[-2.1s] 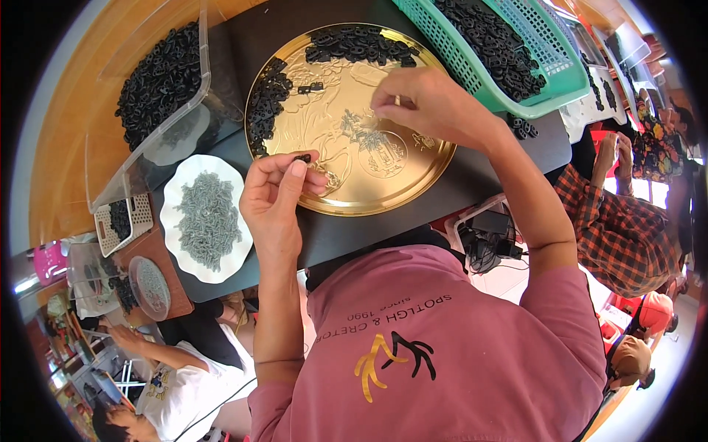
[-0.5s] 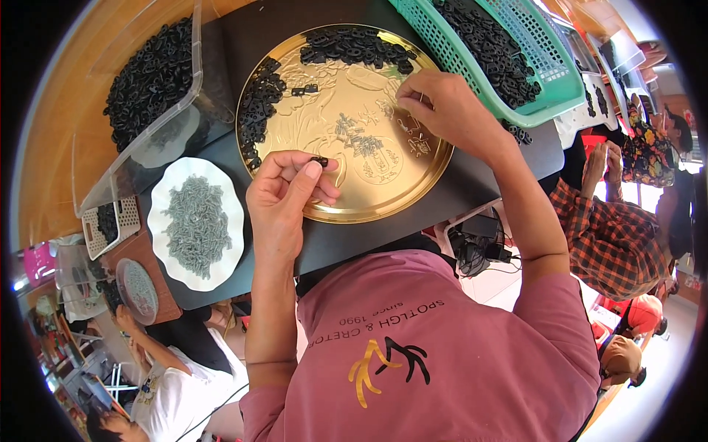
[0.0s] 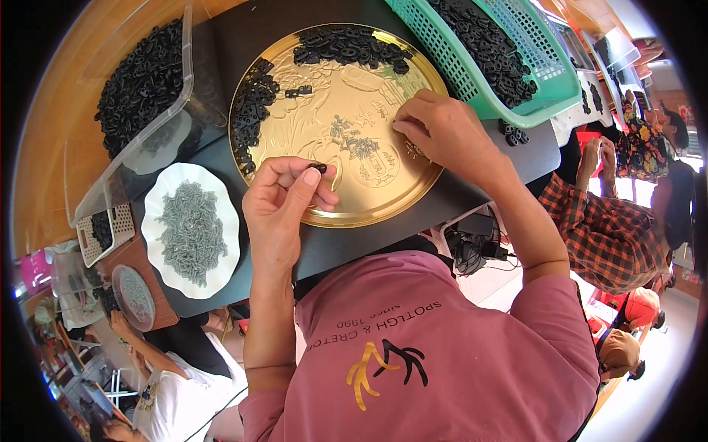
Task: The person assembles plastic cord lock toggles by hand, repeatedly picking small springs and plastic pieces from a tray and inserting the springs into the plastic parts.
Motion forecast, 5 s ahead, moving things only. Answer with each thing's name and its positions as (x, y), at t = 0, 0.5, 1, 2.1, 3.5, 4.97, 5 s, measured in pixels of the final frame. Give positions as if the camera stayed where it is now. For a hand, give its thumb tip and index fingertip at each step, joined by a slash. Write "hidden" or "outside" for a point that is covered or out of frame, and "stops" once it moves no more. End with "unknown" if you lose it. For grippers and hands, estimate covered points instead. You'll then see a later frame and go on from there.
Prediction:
black plastic cord lock plunger: (317, 168) (320, 167) (320, 166) (334, 165) (332, 161) (336, 167) (335, 166)
small metal spring: hidden hidden hidden (342, 149) (337, 151) (341, 163) (341, 163)
left hand: (310, 173)/(310, 164) (312, 173)/(311, 163) (314, 169)/(315, 162) (328, 171)/(328, 161) (326, 167)/(327, 161) (329, 170)/(331, 167) (331, 171)/(333, 168)
right hand: (406, 123)/(408, 118) (388, 110)/(395, 106) (383, 111)/(381, 103) (345, 146)/(348, 149) (339, 152)/(347, 147) (350, 163)/(354, 154) (350, 164)/(354, 155)

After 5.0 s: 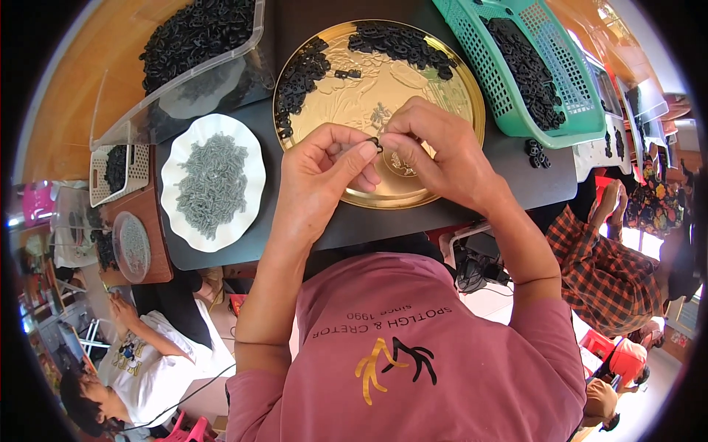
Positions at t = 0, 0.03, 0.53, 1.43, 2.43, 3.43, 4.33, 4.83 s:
black plastic cord lock plunger: (375, 144) (375, 143) (375, 143) (361, 140) (366, 140) (353, 130) (366, 134) (369, 135)
black plastic cord lock housing: hidden hidden hidden (423, 91) (392, 102) (375, 120) (388, 114) (382, 120)
left hand: (369, 145)/(370, 144) (371, 146)/(371, 145) (375, 147)/(374, 146) (358, 142)/(356, 141) (362, 145)/(363, 134) (348, 136)/(348, 125) (358, 137)/(357, 131) (363, 138)/(362, 134)
right hand: (390, 142)/(394, 135) (389, 144)/(394, 136) (384, 146)/(389, 144) (430, 96)/(432, 88) (403, 104)/(385, 90) (388, 125)/(389, 121) (401, 125)/(393, 106) (395, 131)/(387, 112)

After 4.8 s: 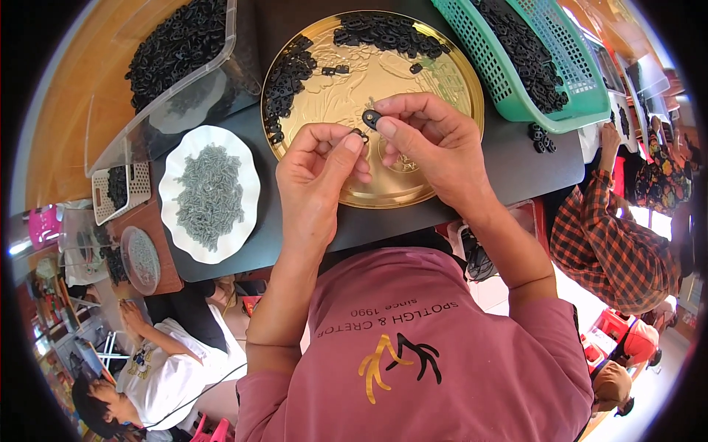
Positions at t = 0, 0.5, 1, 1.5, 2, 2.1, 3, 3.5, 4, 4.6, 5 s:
black plastic cord lock plunger: (360, 135) (358, 134) (356, 127) (372, 169) (386, 141) (467, 64) hidden hidden hidden hidden hidden
black plastic cord lock housing: (372, 118) (363, 125) (359, 119) (372, 163) (386, 137) (469, 61) hidden hidden hidden hidden hidden
black plastic cord lock plunger: (342, 70) (342, 70) (342, 70) (342, 70) (342, 70) (342, 70) (342, 70) (346, 84) (358, 135) (330, 131) (330, 133)
left hand: (354, 139)/(353, 135) (353, 138)/(354, 133) (353, 137)/(352, 127) (389, 181)/(379, 153) (389, 176)/(372, 146) (379, 167)/(366, 142) (365, 153)/(357, 153) (343, 142)/(339, 132) (349, 148)/(347, 131) (326, 139)/(324, 135) (328, 142)/(324, 136)
right hand: (387, 129)/(377, 109) (378, 135)/(370, 116) (377, 128)/(368, 113) (389, 160)/(362, 108) (412, 133)/(390, 93) (484, 72)/(470, 50) (356, 67)/(361, 65) (354, 86)/(357, 88) (362, 136)/(362, 149) (457, 131)/(460, 125) (439, 123)/(441, 118)

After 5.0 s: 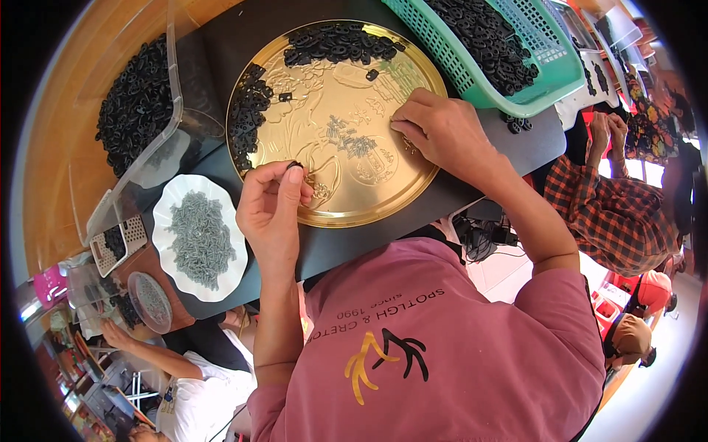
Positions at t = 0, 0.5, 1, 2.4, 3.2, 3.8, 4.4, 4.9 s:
black plastic cord lock plunger: (295, 166) (298, 163) (307, 158) (308, 167) (310, 169) (303, 160) (317, 171) (315, 161)
small metal spring: hidden hidden (330, 134) (332, 142) (331, 148) (332, 130) (329, 163) hidden
left hand: (296, 173)/(292, 168) (298, 168)/(301, 160) (312, 157)/(315, 149) (320, 161)/(319, 153) (326, 161)/(325, 155) (313, 152)/(316, 147) (323, 170)/(323, 167) (321, 160)/(321, 158)
right hand: (404, 126)/(406, 121) (391, 117)/(392, 112) (341, 136)/(335, 131) (336, 145)/(342, 139) (335, 148)/(342, 143) (341, 135)/(342, 129) (344, 170)/(342, 160) (357, 117)/(353, 111)

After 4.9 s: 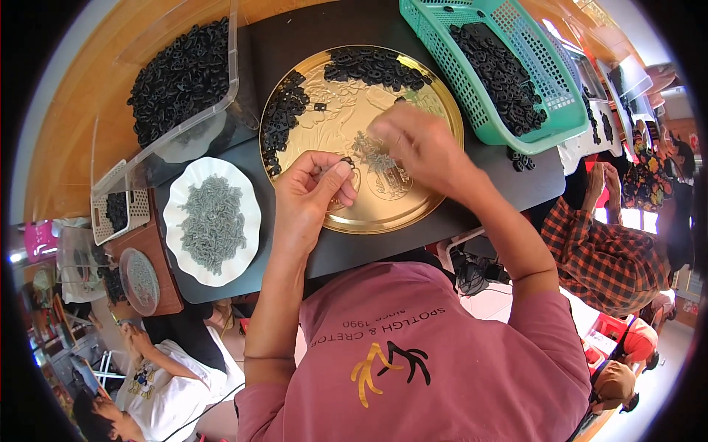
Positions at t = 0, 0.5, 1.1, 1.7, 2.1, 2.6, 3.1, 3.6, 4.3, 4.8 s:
black plastic cord lock plunger: (347, 162) (340, 160) (340, 158) (342, 159) (343, 158) (337, 156) (330, 143) (319, 145) (319, 148) (329, 158)
black plastic cord lock housing: hidden hidden hidden hidden (332, 73) (334, 87) (331, 133) (326, 140) (331, 144) (351, 123)
left hand: (347, 167)/(346, 166) (337, 164)/(339, 165) (336, 162)/(337, 162) (340, 164)/(341, 162) (340, 163)/(341, 160) (333, 162)/(335, 159) (324, 148)/(326, 141) (312, 152)/(315, 146) (310, 157)/(314, 150) (322, 162)/(327, 155)
right hand: (384, 135)/(382, 129) (404, 105)/(409, 100) (365, 84)/(364, 78) (353, 75)/(355, 73) (341, 73)/(339, 66) (344, 87)/(344, 89) (341, 130)/(344, 134) (374, 99)/(376, 92) (341, 153)/(335, 138) (364, 125)/(357, 118)

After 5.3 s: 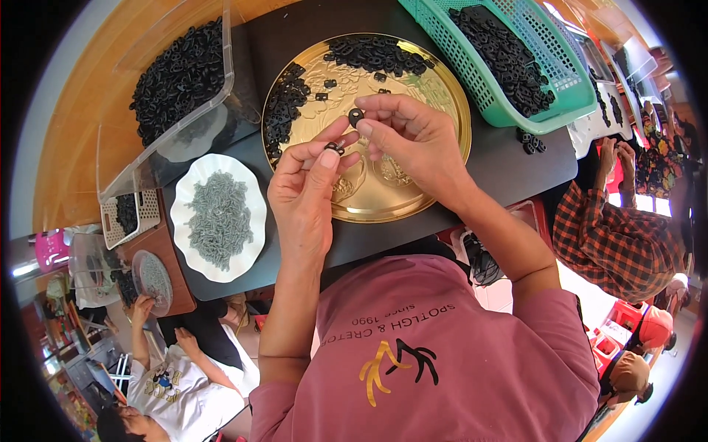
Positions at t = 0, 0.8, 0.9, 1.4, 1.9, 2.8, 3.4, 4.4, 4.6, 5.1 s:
black plastic cord lock plunger: (334, 149) (328, 149) (326, 148) (329, 149) (338, 151) (341, 143) (344, 145) (353, 171) (356, 171) (355, 178)
black plastic cord lock housing: (356, 117) (348, 133) (348, 131) (360, 121) (362, 125) (357, 131) (349, 138) (351, 164) (354, 164) (353, 173)
left hand: (329, 153)/(330, 143) (321, 156)/(322, 142) (320, 156)/(320, 142) (324, 156)/(325, 144) (331, 158)/(333, 146) (336, 148)/(338, 144) (339, 150)/(342, 146) (363, 180)/(349, 151) (369, 185)/(351, 157) (370, 183)/(353, 164)
right hand: (366, 128)/(359, 108) (358, 141)/(355, 129) (357, 142)/(356, 128) (368, 128)/(364, 117) (372, 128)/(361, 116) (369, 133)/(368, 130) (361, 142)/(362, 132) (362, 152)/(361, 148) (365, 148)/(370, 160) (359, 161)/(368, 178)

